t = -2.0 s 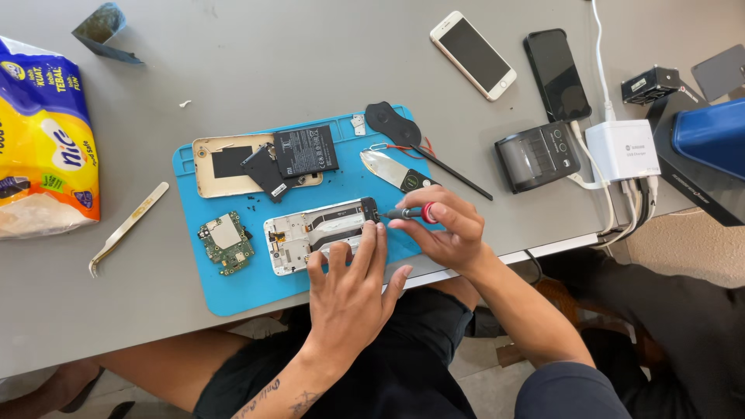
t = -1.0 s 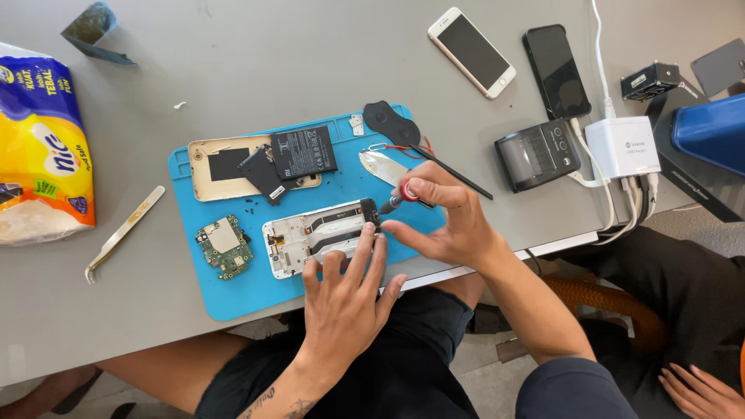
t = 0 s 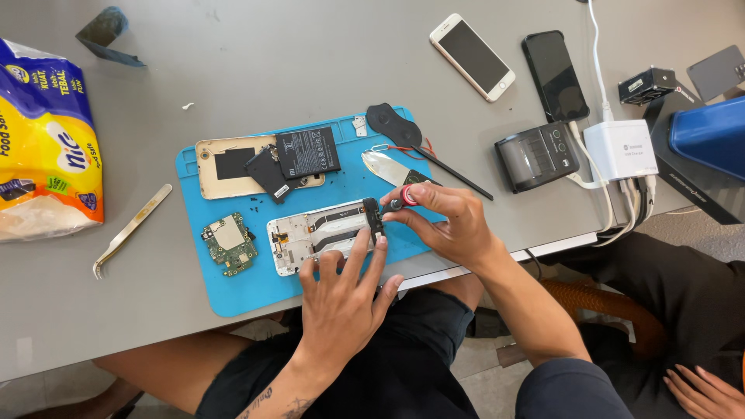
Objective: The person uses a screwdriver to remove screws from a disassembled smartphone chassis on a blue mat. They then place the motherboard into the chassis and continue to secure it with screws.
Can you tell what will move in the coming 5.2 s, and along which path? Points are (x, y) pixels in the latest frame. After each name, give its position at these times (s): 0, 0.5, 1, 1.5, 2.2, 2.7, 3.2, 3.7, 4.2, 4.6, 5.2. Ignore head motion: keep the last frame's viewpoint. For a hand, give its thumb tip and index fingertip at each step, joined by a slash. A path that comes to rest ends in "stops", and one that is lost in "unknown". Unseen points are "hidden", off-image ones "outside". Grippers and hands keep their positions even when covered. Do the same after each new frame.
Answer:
gray precision screwdriver with red cap: (397, 203) (398, 203) (433, 203) (432, 226) (368, 148) (365, 148) (417, 171) (429, 224) (426, 227) (433, 227) (432, 229)
right hand: (388, 217)/(415, 193) (396, 219)/(415, 190) (419, 214)/(470, 185) (414, 237)/(467, 215) (358, 166)/(391, 127) (353, 167)/(383, 128) (405, 186)/(450, 153) (420, 232)/(466, 220) (417, 235)/(464, 224) (424, 236)/(474, 225) (423, 237)/(472, 229)

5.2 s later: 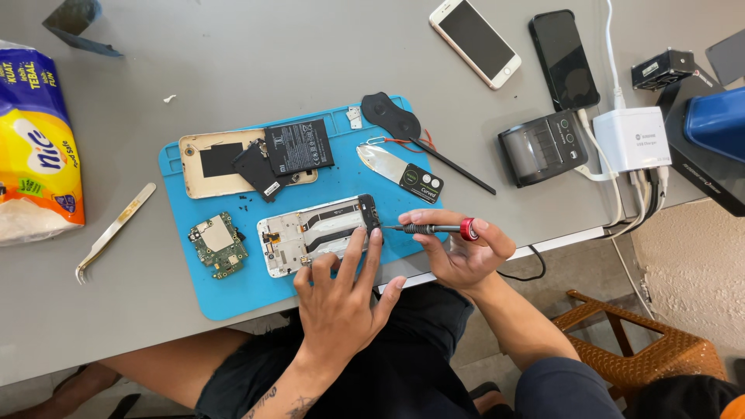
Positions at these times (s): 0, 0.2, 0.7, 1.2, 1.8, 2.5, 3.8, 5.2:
gray precision screwdriver with red cap: (430, 229) (429, 229) (426, 225) (421, 225) (412, 217) (405, 213) (401, 220) (367, 162)
left hand: (403, 278)/(376, 233) (403, 278)/(376, 233) (402, 277)/(376, 234) (402, 277)/(375, 234) (398, 281)/(375, 258) stops
right hand: (420, 236)/(472, 230) (419, 237)/(471, 229) (418, 233)/(469, 226) (412, 232)/(461, 222) (407, 230)/(442, 212) (394, 236)/(431, 203) (397, 235)/(421, 206) (356, 175)/(393, 154)

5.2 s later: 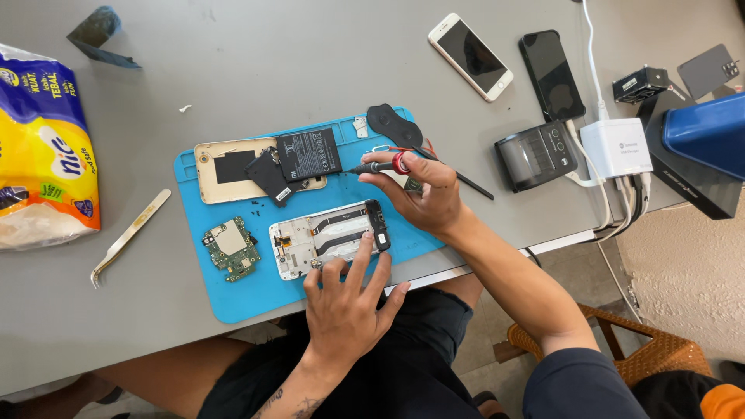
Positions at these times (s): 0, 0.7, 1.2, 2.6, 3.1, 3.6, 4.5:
gray precision screwdriver with red cap: (378, 166) (379, 170) (447, 218) stops
right hand: (366, 180)/(405, 159) (370, 184)/(412, 157) (442, 228)/(489, 208) (432, 231)/(482, 212) stops

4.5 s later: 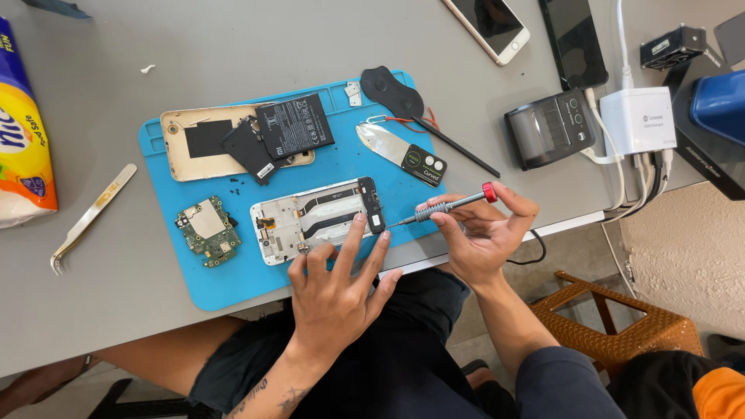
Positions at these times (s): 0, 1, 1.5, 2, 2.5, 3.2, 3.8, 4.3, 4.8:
gray precision screwdriver with red cap: (446, 207) (443, 205) (419, 236) (417, 220) (409, 223) (419, 225) (416, 223) (415, 230) (401, 245)
right hand: (436, 215)/(490, 195) (434, 213)/(487, 188) (416, 246)/(450, 238) (400, 230)/(446, 213) (386, 234)/(431, 215) (393, 248)/(445, 219) (404, 240)/(446, 217) (397, 243)/(446, 230) (400, 247)/(421, 255)

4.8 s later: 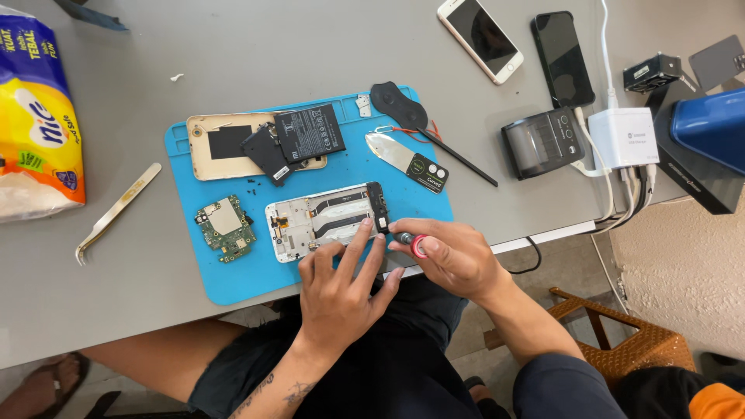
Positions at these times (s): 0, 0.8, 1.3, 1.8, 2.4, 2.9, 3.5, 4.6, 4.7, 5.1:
gray precision screwdriver with red cap: (409, 241) (432, 172) (384, 115) (391, 145) (387, 153) (386, 153) (412, 157) (426, 185) stops
left hand: (400, 266)/(382, 238) (399, 269)/(378, 240) (401, 269)/(380, 240) (336, 204)/(320, 187) (338, 196)/(336, 191) (334, 192)/(335, 188) (355, 211)/(339, 183) (373, 230)/(371, 215) (372, 231)/(371, 216) (372, 236)/(376, 240)
right hand: (406, 246)/(429, 245) (402, 190)/(473, 156) (364, 138)/(407, 89) (376, 163)/(430, 117) (368, 172)/(422, 123) (367, 174)/(430, 107) (391, 179)/(452, 113) (408, 203)/(457, 147) stops

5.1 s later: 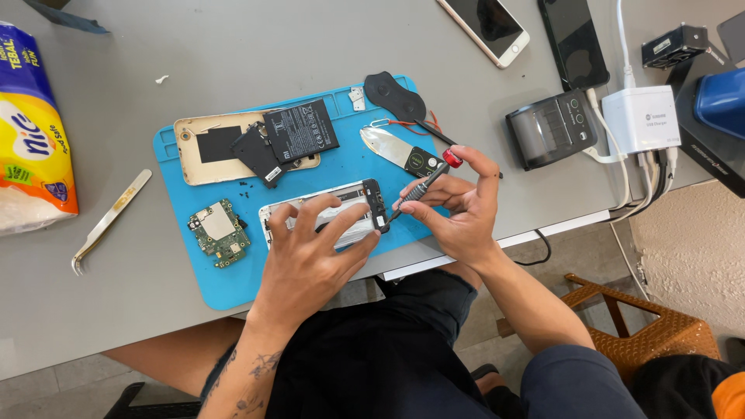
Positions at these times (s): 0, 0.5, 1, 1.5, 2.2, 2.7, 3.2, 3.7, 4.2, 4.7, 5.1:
gray precision screwdriver with red cap: (423, 187) (423, 192) (423, 192) (422, 219) (412, 231) (390, 222) (400, 236) (405, 236) (407, 235) (400, 237) (396, 238)
left hand: (369, 239)/(373, 244) (369, 241)/(371, 249) (368, 238)/(367, 249) (365, 231)/(363, 218) (360, 233)/(355, 197) (346, 232)/(337, 198) (326, 258)/(312, 217) (330, 254)/(314, 217) stops
right hand: (405, 206)/(455, 145) (405, 210)/(458, 151) (406, 211)/(458, 153) (399, 233)/(447, 194) (398, 240)/(430, 223) (384, 231)/(406, 206) (393, 241)/(421, 223) (395, 240)/(424, 220) (402, 241)/(427, 220) (386, 245)/(413, 227) (376, 245)/(399, 225)

